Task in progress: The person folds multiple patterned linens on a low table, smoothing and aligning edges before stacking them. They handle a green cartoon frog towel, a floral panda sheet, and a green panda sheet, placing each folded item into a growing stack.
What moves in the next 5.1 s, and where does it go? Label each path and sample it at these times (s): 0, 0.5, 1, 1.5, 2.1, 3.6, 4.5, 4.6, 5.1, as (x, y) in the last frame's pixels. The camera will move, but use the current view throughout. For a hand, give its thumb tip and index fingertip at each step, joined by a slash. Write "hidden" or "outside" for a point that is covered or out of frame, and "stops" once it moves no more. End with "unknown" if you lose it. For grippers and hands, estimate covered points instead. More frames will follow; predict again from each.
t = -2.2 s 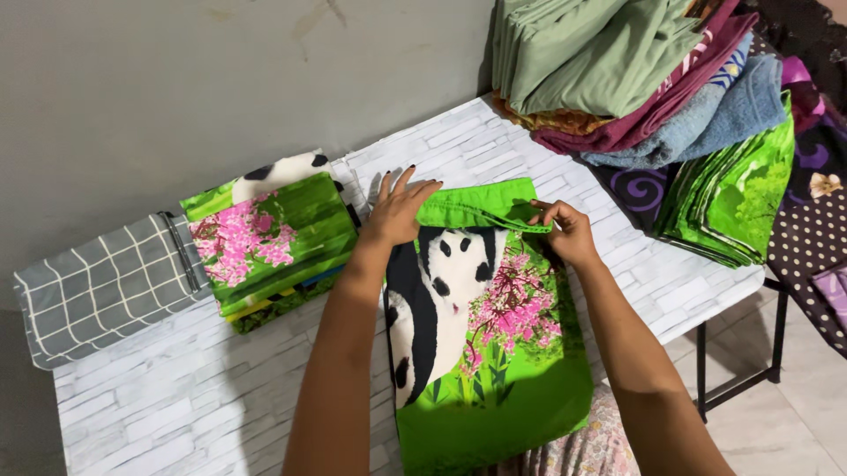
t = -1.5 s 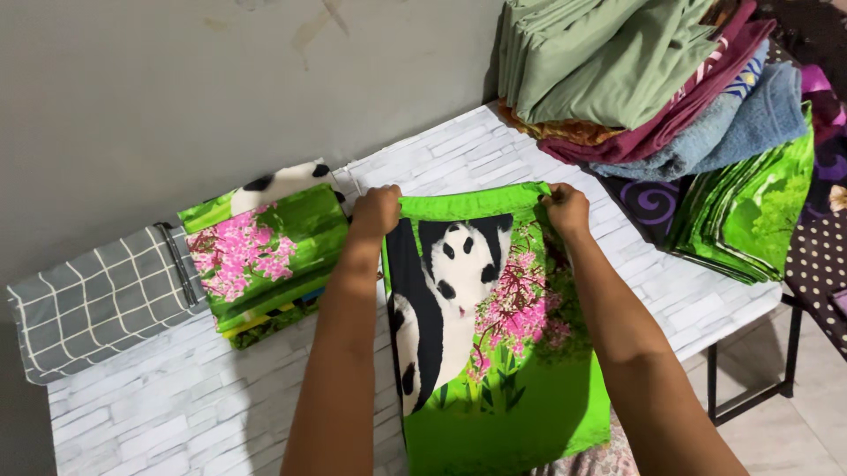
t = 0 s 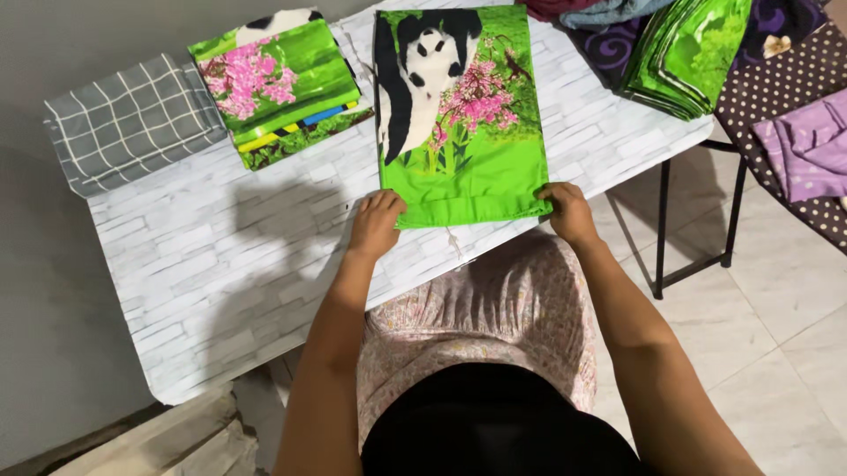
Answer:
green panda-print cloth with plain green hem: (461, 116) (459, 120) (463, 121) (460, 125) (459, 137) (481, 194) (480, 174) stops
left hand: (395, 223)/(404, 209) (405, 238)/(398, 210) (407, 237)/(406, 218) (404, 234)/(399, 230) (439, 221)/(436, 208) (390, 263)/(394, 241) (415, 98)/(407, 101) (414, 94)/(404, 99) (411, 108)/(402, 111)
right hand: (556, 204)/(541, 194) (537, 208)/(554, 200) (547, 195)/(556, 185) (543, 215)/(555, 204) (527, 205)/(520, 194) (583, 266)/(571, 257) (500, 143)/(507, 112) (493, 145)/(498, 119) (495, 148)/(499, 124)

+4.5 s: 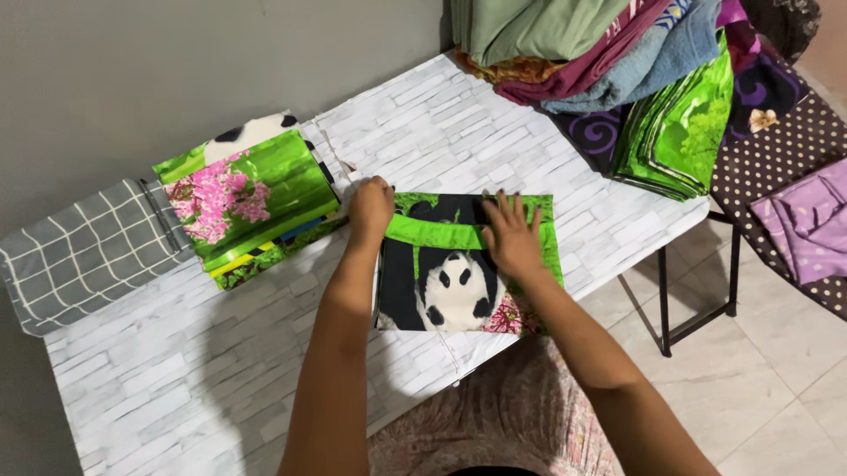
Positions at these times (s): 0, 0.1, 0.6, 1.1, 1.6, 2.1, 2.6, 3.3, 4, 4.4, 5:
left hand: (393, 186)/(386, 188) (392, 181)/(382, 185) (390, 190)/(382, 192) (389, 187)/(383, 182) (393, 187)/(381, 181) (383, 186)/(391, 181) (404, 180)/(405, 171) (400, 249)/(402, 228) (399, 201)/(389, 201) (398, 205)/(383, 191) (459, 236)/(443, 201)
right hand: (484, 231)/(489, 201) (477, 234)/(480, 206) (479, 236)/(482, 211) (480, 236)/(483, 211) (480, 235)/(483, 210) (479, 236)/(483, 211) (481, 235)/(484, 211) (535, 258)/(542, 244) (546, 216)/(542, 213) (540, 207)/(550, 202) (500, 232)/(516, 201)

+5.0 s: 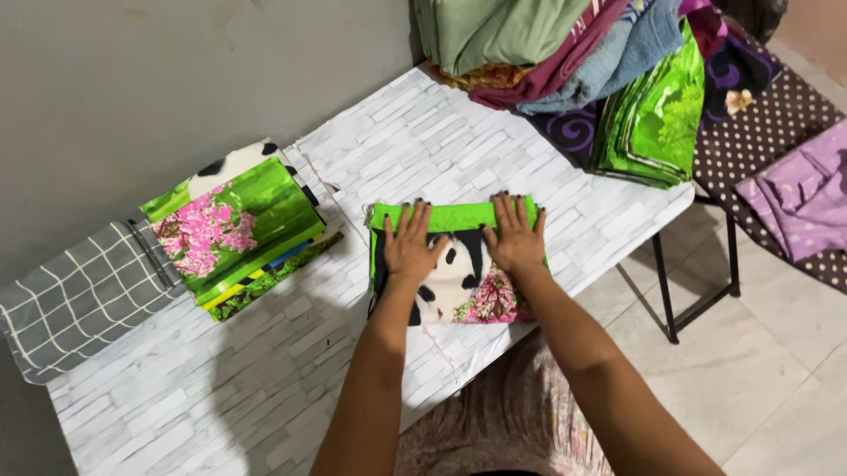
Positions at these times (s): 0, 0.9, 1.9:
left hand: (446, 237)/(426, 204) (418, 285)/(402, 254) (375, 316)/(367, 314)
right hand: (486, 228)/(498, 196) (525, 278)/(534, 249) (541, 303)/(555, 298)

